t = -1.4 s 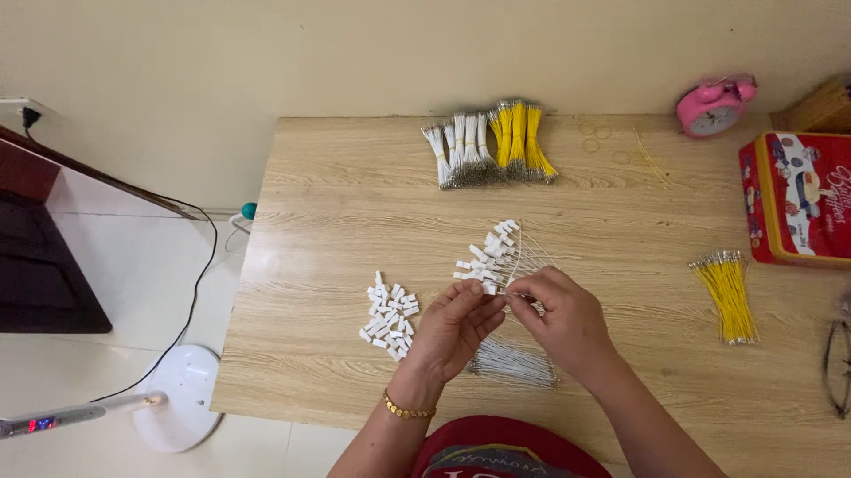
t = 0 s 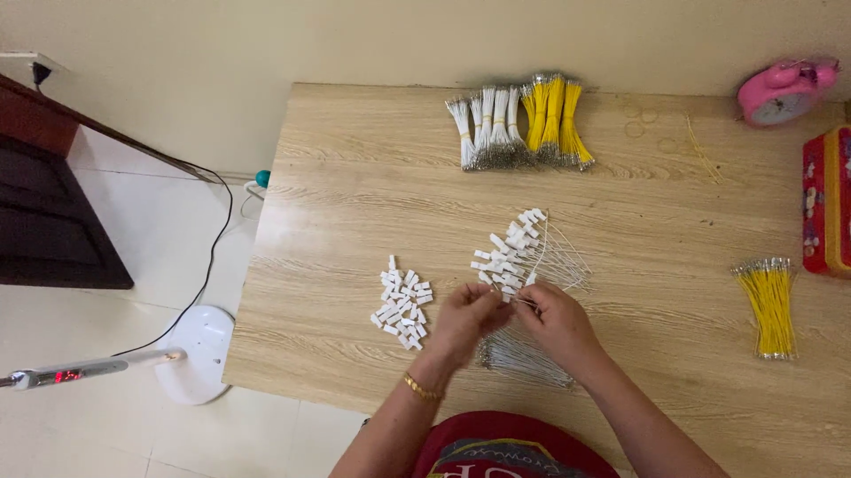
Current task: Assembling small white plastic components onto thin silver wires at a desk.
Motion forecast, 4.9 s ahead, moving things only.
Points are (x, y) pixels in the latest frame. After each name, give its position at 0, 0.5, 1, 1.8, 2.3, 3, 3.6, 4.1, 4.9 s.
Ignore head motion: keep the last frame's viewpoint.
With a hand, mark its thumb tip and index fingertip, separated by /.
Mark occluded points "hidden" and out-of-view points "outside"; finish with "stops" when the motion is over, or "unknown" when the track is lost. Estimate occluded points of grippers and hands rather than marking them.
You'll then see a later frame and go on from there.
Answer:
third white plastic connector: (392, 262) (392, 262) (392, 262) (392, 262) (392, 262) (392, 262) (392, 262) (392, 262) (469, 279)
left hand: (499, 293)/(490, 291) (406, 276)/(396, 275) (514, 280)/(518, 269) (511, 272)/(525, 267) (512, 277)/(522, 271) (503, 297)/(504, 293) (515, 326)/(502, 294) (505, 294)/(485, 264) (478, 276)/(479, 262)
right hand: (519, 308)/(520, 304) (552, 282)/(536, 272) (548, 290)/(540, 282) (557, 294)/(554, 291) (551, 293)/(548, 290) (541, 302)/(532, 293) (548, 278)/(546, 270) (540, 294)/(544, 285) (540, 303)/(533, 296)

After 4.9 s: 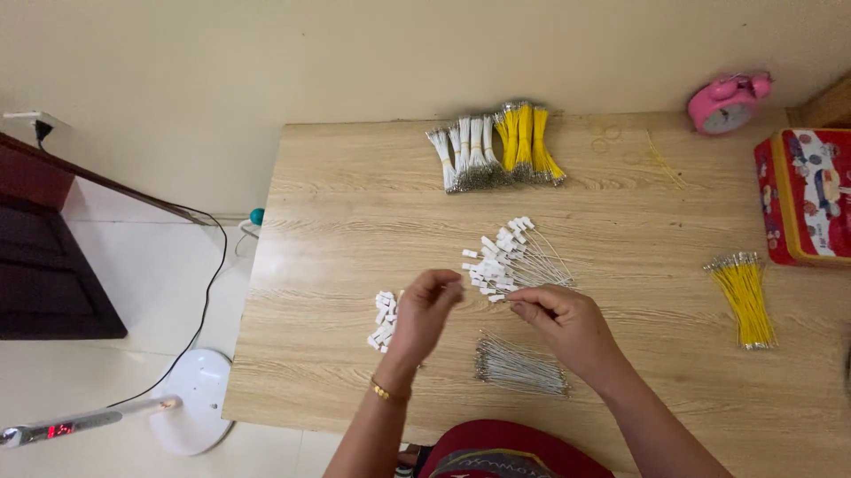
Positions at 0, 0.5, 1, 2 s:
third white plastic connector: (451, 288) (498, 294) (502, 298) (485, 315)
third thin silver wire: (509, 299) (520, 298) (520, 301) (499, 322)
left hand: (459, 289)/(458, 276) (491, 299)/(493, 279) (492, 305)/(495, 283) (487, 320)/(485, 304)
right hand: (517, 308)/(510, 302) (531, 304)/(524, 306) (529, 306)/(521, 309) (501, 324)/(506, 323)

